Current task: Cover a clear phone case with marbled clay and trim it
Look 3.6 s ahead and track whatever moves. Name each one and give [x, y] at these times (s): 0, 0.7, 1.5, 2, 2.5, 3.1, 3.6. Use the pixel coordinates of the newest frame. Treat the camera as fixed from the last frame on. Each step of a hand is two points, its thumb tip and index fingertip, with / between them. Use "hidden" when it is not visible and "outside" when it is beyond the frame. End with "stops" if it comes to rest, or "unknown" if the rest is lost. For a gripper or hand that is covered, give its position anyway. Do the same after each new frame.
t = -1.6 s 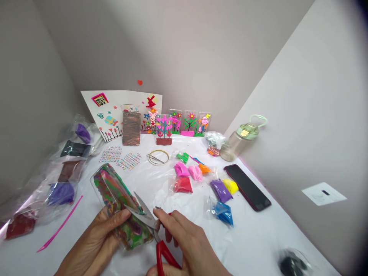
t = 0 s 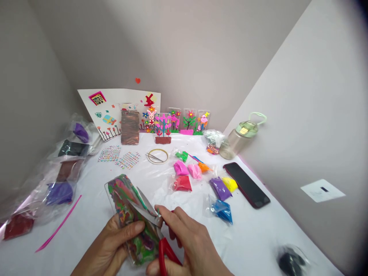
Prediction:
clear phone case with marbled clay: [132, 219] [133, 220] [141, 228] [144, 232] [144, 232] [147, 231] [105, 196]
red-handled scissors: [161, 235] [161, 235] [164, 233] [164, 233] [165, 234] [176, 222] [167, 220]
left hand: [148, 219]/[147, 195] [147, 219]/[151, 205] [160, 234]/[162, 218] [163, 237]/[166, 230] [162, 236]/[164, 231] [161, 233]/[162, 218] [120, 196]/[113, 173]
right hand: outside/[153, 210] [142, 270]/[153, 213] [143, 273]/[155, 207] [148, 259]/[156, 209] [149, 255]/[155, 214] [159, 241]/[157, 209] [169, 236]/[165, 212]

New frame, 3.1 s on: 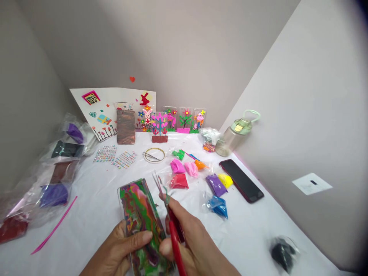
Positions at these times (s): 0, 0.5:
clear phone case with marbled clay: [143, 228] [100, 196]
red-handled scissors: [171, 219] [164, 217]
left hand: [157, 229]/[159, 215] [115, 195]/[108, 173]
right hand: [155, 238]/[153, 207] [166, 233]/[162, 210]

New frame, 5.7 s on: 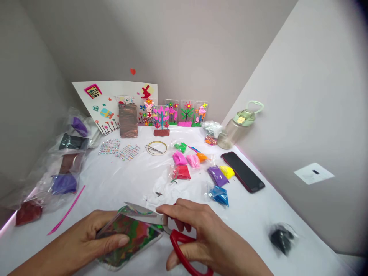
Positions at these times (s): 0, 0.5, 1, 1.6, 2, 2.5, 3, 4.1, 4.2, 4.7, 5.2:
clear phone case with marbled clay: hidden hidden hidden [90, 182] [98, 184] [113, 205] [76, 176] [87, 182] stops
red-handled scissors: [171, 232] [170, 231] [187, 210] [153, 224] [152, 210] [161, 190] [157, 219] [134, 227] [135, 226] [136, 222] [136, 223]
right hand: [163, 271]/[152, 220] [160, 268]/[155, 226] [173, 224]/[165, 200] [155, 205]/[136, 221] [135, 215]/[144, 199] [139, 202]/[152, 178] [131, 233]/[147, 189] [100, 263]/[125, 213] [103, 259]/[125, 214] [110, 250]/[127, 209] [110, 248]/[125, 217]

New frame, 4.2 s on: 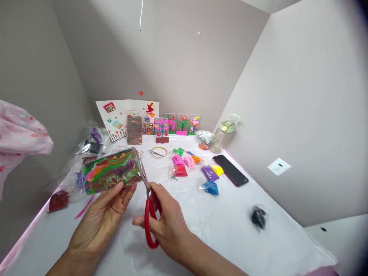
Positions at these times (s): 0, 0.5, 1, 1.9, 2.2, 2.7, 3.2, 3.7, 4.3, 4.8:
clear phone case with marbled clay: [113, 172] [112, 171] [113, 172] [122, 176] stops
red-handled scissors: [150, 199] [150, 197] [151, 197] [155, 197] [157, 197] stops
left hand: [120, 185]/[119, 165] [119, 188]/[121, 169] [120, 188]/[121, 168] [131, 191]/[133, 175] [130, 192]/[130, 180] [132, 193]/[133, 179] [132, 193]/[134, 180] [132, 194]/[134, 182] [132, 193]/[132, 182] [131, 193]/[132, 175]
right hand: [131, 215]/[142, 191] [134, 212]/[143, 189] [136, 208]/[142, 194] [140, 205]/[148, 182] [141, 205]/[149, 183] [141, 205]/[149, 182] [142, 205]/[147, 188] [145, 201]/[148, 186] [146, 203]/[147, 187] [143, 203]/[148, 180]

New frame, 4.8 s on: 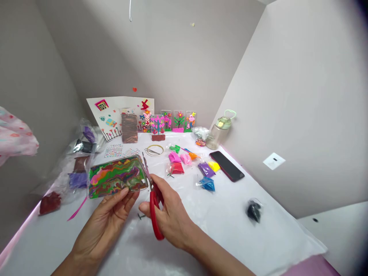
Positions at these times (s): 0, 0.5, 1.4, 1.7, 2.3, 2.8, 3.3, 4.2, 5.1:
clear phone case with marbled clay: [117, 176] [119, 177] [118, 177] [97, 168] [115, 176] [127, 190] [123, 184] stops
red-handled scissors: [152, 194] [152, 195] [154, 191] [175, 187] [177, 243] [189, 227] [183, 230] stops
thin green clay scrap: [141, 216] [141, 216] [141, 216] [141, 216] [141, 216] [145, 224] [141, 201] hidden hidden
left hand: [126, 192]/[126, 174] [127, 193]/[128, 177] [125, 190]/[125, 175] [107, 174]/[108, 164] [125, 180]/[132, 179] [143, 226]/[145, 227] [142, 197]/[142, 202] [137, 190]/[140, 190] [137, 190]/[140, 190]
right hand: [137, 202]/[142, 178] [136, 203]/[140, 186] [142, 197]/[145, 182] [177, 176]/[159, 187] [188, 221]/[160, 248] [196, 236]/[185, 212] [174, 216]/[170, 211] [172, 203]/[171, 207] [156, 184]/[152, 187]

